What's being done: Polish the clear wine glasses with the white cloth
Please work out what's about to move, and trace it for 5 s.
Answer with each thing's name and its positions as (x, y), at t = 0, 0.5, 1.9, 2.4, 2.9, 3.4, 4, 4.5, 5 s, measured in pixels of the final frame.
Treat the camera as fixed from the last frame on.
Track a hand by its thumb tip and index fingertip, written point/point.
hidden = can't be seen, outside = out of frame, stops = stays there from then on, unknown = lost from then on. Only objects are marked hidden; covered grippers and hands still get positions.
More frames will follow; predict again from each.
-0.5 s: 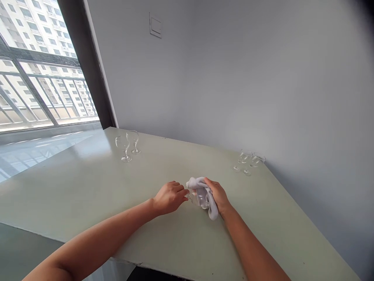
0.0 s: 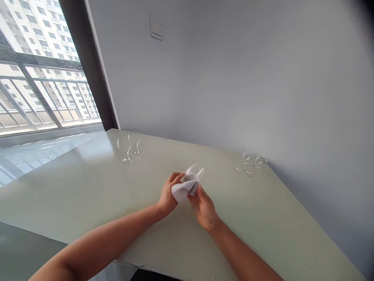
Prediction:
white cloth: (185, 190) (195, 201) (180, 210) (179, 218) (179, 218) (181, 218) (177, 211) (189, 206) (203, 199)
clear wine glass: (193, 176) (194, 177) (170, 171) (194, 172) (234, 160) stops
clear wine glass: (125, 148) (125, 148) (125, 148) (125, 148) (125, 148) (125, 148) (125, 148) (123, 148) (180, 165)
left hand: (185, 187)/(188, 176) (188, 187)/(194, 180) (180, 179)/(172, 165) (187, 190)/(184, 173) (186, 195)/(190, 189) (185, 189)/(188, 185) (146, 162)/(140, 159) (131, 152)/(126, 150) (176, 170)/(175, 156)
right hand: (202, 184)/(191, 178) (194, 190)/(188, 192) (184, 204)/(185, 199) (194, 177)/(191, 175) (228, 165)/(227, 165) (230, 165)/(230, 166) (174, 203)/(181, 206) (193, 188)/(194, 192) (209, 180)/(213, 186)

